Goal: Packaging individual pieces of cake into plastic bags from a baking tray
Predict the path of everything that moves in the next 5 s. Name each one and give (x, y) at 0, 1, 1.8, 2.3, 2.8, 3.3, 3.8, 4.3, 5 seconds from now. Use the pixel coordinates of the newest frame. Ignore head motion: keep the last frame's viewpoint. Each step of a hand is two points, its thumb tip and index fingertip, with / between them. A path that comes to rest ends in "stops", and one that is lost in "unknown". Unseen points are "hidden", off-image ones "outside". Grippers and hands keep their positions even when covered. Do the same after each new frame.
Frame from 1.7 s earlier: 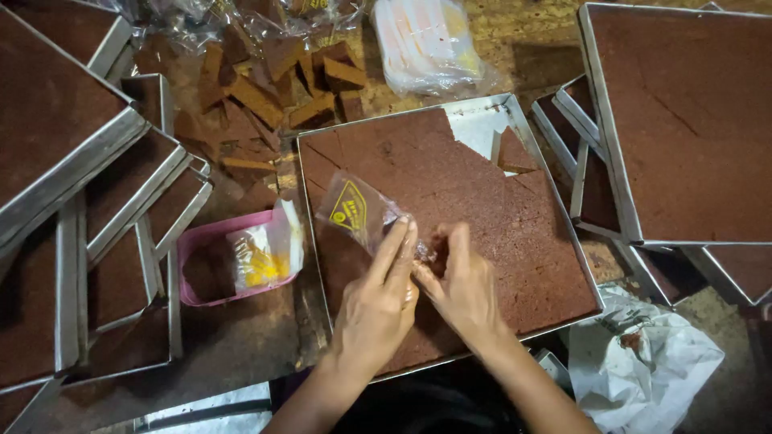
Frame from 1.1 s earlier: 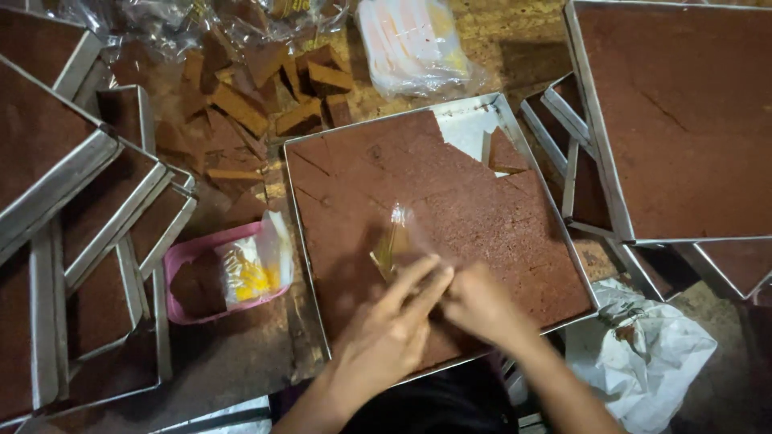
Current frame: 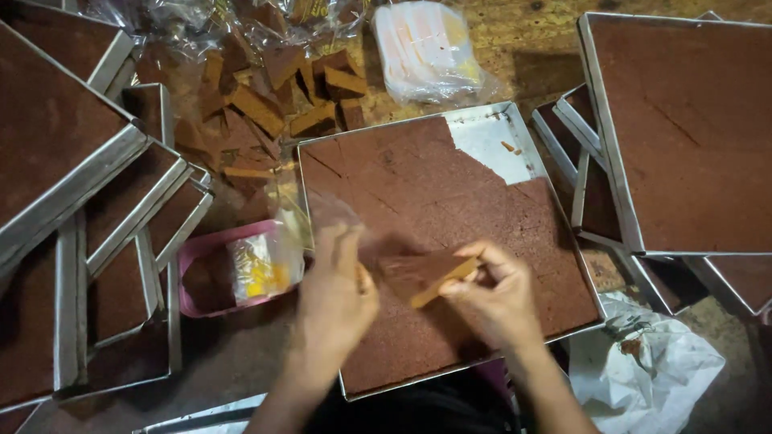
triangular brown cake slice: hidden hidden (419, 277) (467, 242) hidden hidden hidden hidden hidden
clear plastic bag with yellow logo: hidden hidden (350, 212) (465, 248) hidden hidden hidden hidden hidden
triangular brown cake slice: hidden hidden hidden hidden (440, 128) (452, 247) (442, 255) (439, 231) hidden
clear plastic bag with yellow logo: hidden hidden hidden hidden hidden hidden (394, 225) (438, 232) hidden
left hand: (361, 278)/(360, 229) (292, 255)/(286, 233) (383, 281)/(384, 230) (425, 297)/(443, 254) (284, 257)/(287, 243) (287, 274)/(298, 241) (419, 300)/(432, 259) (388, 282)/(387, 243) (273, 256)/(289, 254)
right hand: (442, 288)/(457, 258) (533, 188)/(524, 166) (455, 290)/(426, 252) (477, 214)/(473, 215) (433, 127)/(456, 128) (444, 259)/(450, 234) (420, 263)/(439, 227) (446, 214)/(426, 196) (407, 146)/(435, 125)

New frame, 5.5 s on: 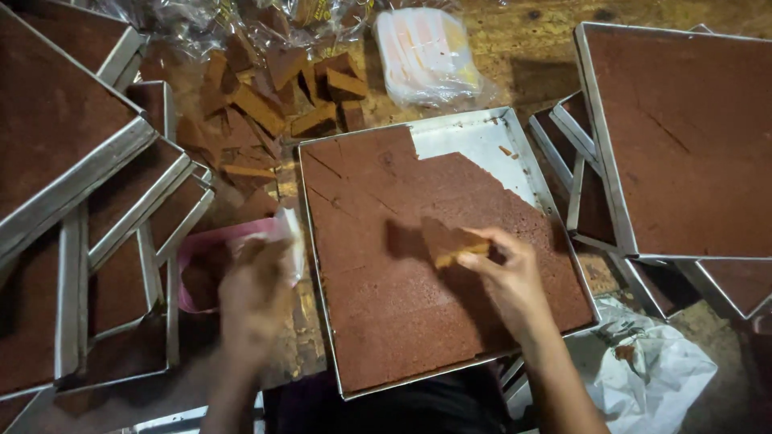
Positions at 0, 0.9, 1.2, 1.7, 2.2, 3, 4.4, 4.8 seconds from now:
triangular brown cake slice: (451, 244) (410, 251) (408, 253) hidden hidden hidden hidden hidden
clear plastic bag with yellow logo: hidden (379, 224) (401, 236) hidden hidden hidden hidden hidden
triangular brown cake slice: hidden hidden hidden (409, 137) (409, 135) (420, 259) hidden hidden
triangular brown cake slice: hidden hidden hidden hidden hidden hidden (437, 221) (427, 264)
clear plastic bag with yellow logo: hidden hidden hidden hidden hidden hidden (291, 226) (372, 233)
left hand: (283, 270)/(300, 245) (417, 303)/(442, 249) (408, 300)/(434, 258) (288, 273)/(289, 250) (280, 267)/(294, 247) (392, 282)/(390, 212) (312, 259)/(316, 244) (403, 287)/(404, 229)
right hand: (459, 262)/(462, 239) (416, 300)/(415, 275) (432, 276)/(425, 282) (396, 134)/(414, 143) (403, 133)/(425, 130) (414, 279)/(420, 248) (450, 237)/(443, 201) (426, 283)/(436, 260)

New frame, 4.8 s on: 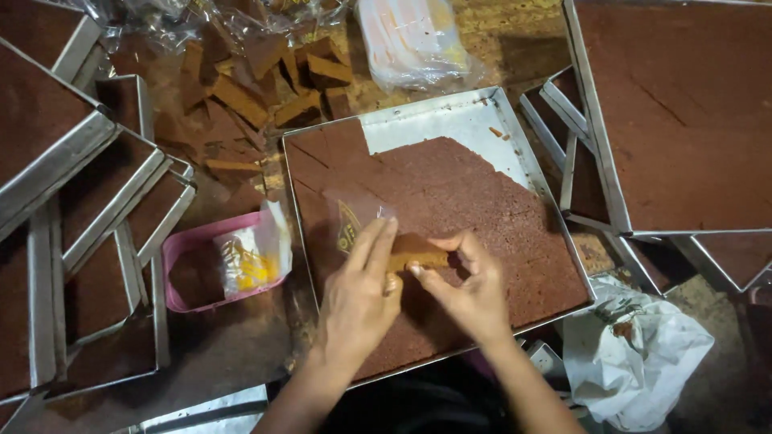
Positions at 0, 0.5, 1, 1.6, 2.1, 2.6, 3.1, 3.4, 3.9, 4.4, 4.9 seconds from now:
triangular brown cake slice: (416, 252) (415, 273) hidden hidden hidden hidden hidden hidden hidden hidden hidden
clear plastic bag with yellow logo: (358, 223) (383, 261) hidden hidden hidden hidden hidden hidden hidden hidden hidden
triangular brown cake slice: hidden hidden (466, 148) (439, 232) (411, 250) (400, 241) hidden hidden hidden hidden hidden
clear plastic bag with yellow logo: hidden hidden hidden (266, 221) (341, 228) (374, 215) (526, 8) hidden hidden hidden hidden
triangular brown cake slice: hidden hidden hidden (435, 152) (435, 152) (435, 152) (435, 152) (447, 149) (402, 263) (417, 241) (421, 244)
clear plastic bag with yellow logo: hidden hidden hidden hidden hidden hidden hidden hidden (312, 209) (394, 217) (413, 222)
left hand: (393, 276)/(390, 217) (409, 292)/(441, 246) (263, 245)/(276, 239) (290, 266)/(287, 224) (379, 275)/(384, 220) (404, 273)/(423, 243) (293, 266)/(271, 203) (280, 249)/(274, 249) (334, 261)/(334, 214) (410, 286)/(427, 223) (400, 274)/(422, 230)
right hand: (416, 272)/(425, 248) (430, 269)/(422, 260) (436, 143)/(475, 151) (468, 243)/(464, 215) (421, 269)/(438, 251) (428, 278)/(407, 254) (512, 105)/(519, 69) (430, 148)/(444, 142) (433, 272)/(420, 241) (429, 272)/(425, 264) (429, 255)/(419, 239)

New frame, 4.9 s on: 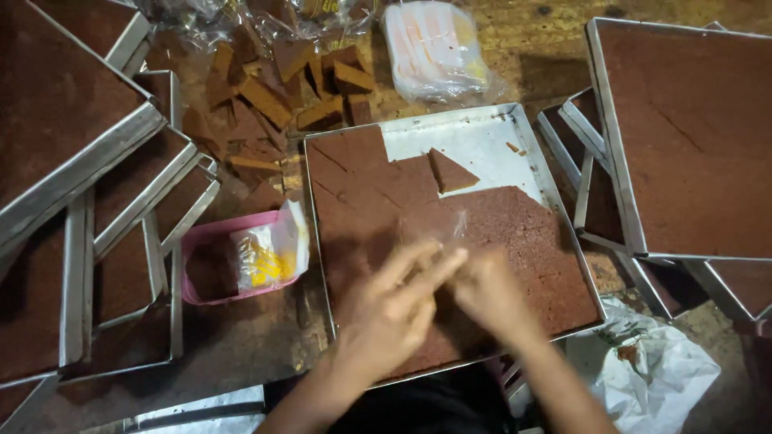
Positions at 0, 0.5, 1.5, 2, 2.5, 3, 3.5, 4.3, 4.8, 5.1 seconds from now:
triangular brown cake slice: (450, 175) (445, 169) (436, 249) (419, 250) hidden hidden hidden hidden hidden hidden
clear plastic bag with yellow logo: hidden hidden (387, 210) (410, 231) hidden hidden hidden hidden hidden hidden
triangular brown cake slice: hidden hidden (415, 171) (415, 171) (415, 171) (428, 172) (424, 246) hidden hidden hidden
clear plastic bag with yellow logo: hidden hidden hidden hidden hidden (279, 233) (358, 210) hidden hidden hidden
triangular brown cake slice: hidden hidden hidden hidden hidden hidden (419, 188) (419, 188) (430, 201) (409, 267)
clear plastic bag with yellow logo: hidden hidden hidden hidden hidden hidden hidden hidden (269, 236) (356, 216)
left hand: (418, 281)/(443, 239) (289, 250)/(290, 240) (420, 286)/(442, 230) (422, 316)/(459, 269) (293, 244)/(276, 202) (277, 250)/(296, 236) (395, 279)/(404, 219) (292, 258)/(294, 207) (267, 259)/(286, 232) (395, 293)/(380, 224)
right hand: (443, 265)/(435, 249) (441, 179)/(452, 170) (427, 273)/(426, 259) (418, 310)/(425, 265) (494, 130)/(491, 124) (438, 188)/(436, 175) (413, 263)/(437, 220) (421, 156)/(431, 150) (432, 212)/(434, 191) (415, 279)/(428, 268)

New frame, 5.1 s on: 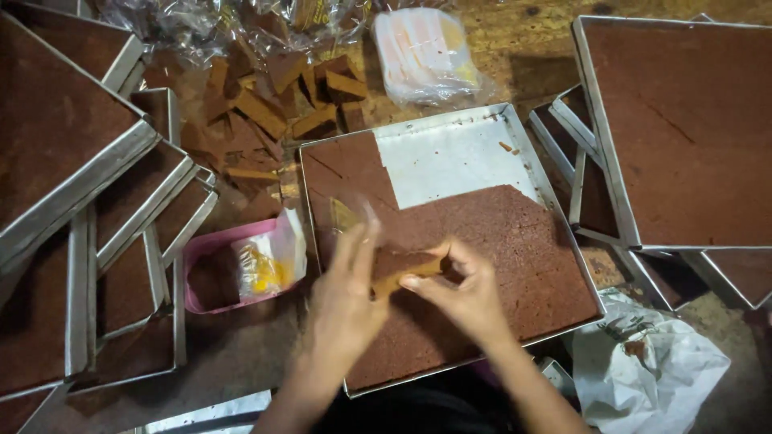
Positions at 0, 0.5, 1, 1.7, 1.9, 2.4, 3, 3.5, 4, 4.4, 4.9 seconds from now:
triangular brown cake slice: (402, 268) (421, 253) hidden hidden hidden hidden hidden hidden hidden hidden hidden
clear plastic bag with yellow logo: (350, 219) (413, 240) hidden hidden hidden hidden hidden hidden hidden hidden hidden
triangular brown cake slice: hidden hidden hidden (444, 272) (436, 260) (510, 281) hidden hidden hidden hidden hidden
clear plastic bag with yellow logo: hidden hidden hidden (325, 222) (377, 227) (507, 283) hidden hidden hidden hidden hidden
triangular brown cake slice: hidden hidden hidden hidden hidden hidden (535, 223) (421, 272) (489, 272) hidden hidden
clear plastic bag with yellow logo: hidden hidden hidden hidden hidden hidden (274, 247) (334, 214) (486, 269) hidden hidden
triangular brown cake slice: hidden hidden hidden hidden hidden hidden hidden hidden hidden (510, 194) (449, 247)
left hand: (392, 294)/(374, 227) (422, 307)/(443, 258) (292, 250)/(287, 216) (367, 266)/(360, 240) (413, 288)/(411, 223) (386, 265)/(387, 242) (289, 249)/(278, 244) (374, 273)/(383, 230) (394, 274)/(394, 247) (284, 252)/(282, 243) (314, 270)/(313, 235)
right hand: (409, 279)/(421, 267) (447, 292)/(426, 263) (533, 192)/(534, 178) (459, 285)/(459, 251) (433, 278)/(443, 259) (535, 258)/(491, 258) (538, 243)/(543, 219) (448, 284)/(421, 251) (507, 247)/(495, 233) (491, 193)/(508, 190) (474, 257)/(470, 235)

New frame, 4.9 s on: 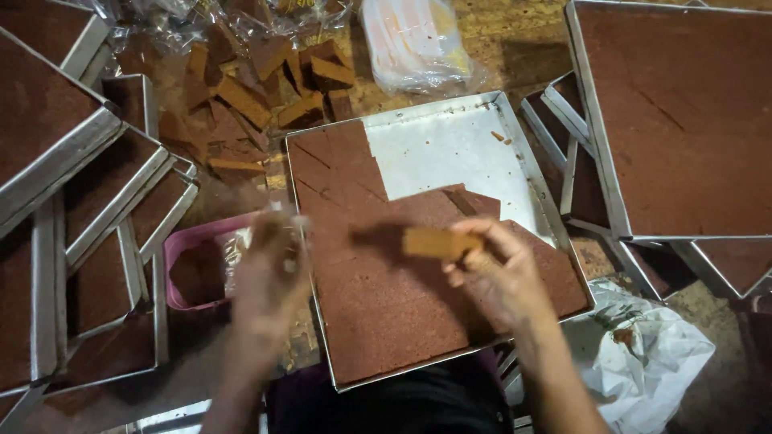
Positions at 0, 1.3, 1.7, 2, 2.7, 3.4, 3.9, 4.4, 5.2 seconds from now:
triangular brown cake slice: (478, 204) (488, 213) (445, 243) (415, 260) (419, 237) hidden hidden hidden hidden
clear plastic bag with yellow logo: hidden hidden (285, 221) (359, 214) (404, 221) hidden hidden hidden hidden
triangular brown cake slice: hidden hidden hidden hidden hidden (465, 195) (432, 215) (411, 243) hidden
clear plastic bag with yellow logo: hidden hidden hidden hidden hidden hidden (295, 219) (365, 213) hidden
left hand: (302, 266)/(300, 230) (281, 237)/(259, 233) (316, 233)/(320, 214) (365, 265)/(380, 224) (427, 297)/(455, 247) (273, 244)/(268, 236) (306, 261)/(311, 224) (394, 279)/(401, 218) (279, 230)/(262, 197)
right hand: (466, 252)/(461, 230) (466, 231)/(480, 206) (459, 254)/(452, 222) (423, 272)/(423, 240) (415, 281)/(424, 259) (461, 186)/(470, 189) (451, 226)/(444, 206) (416, 256)/(432, 240) (526, 146)/(544, 105)

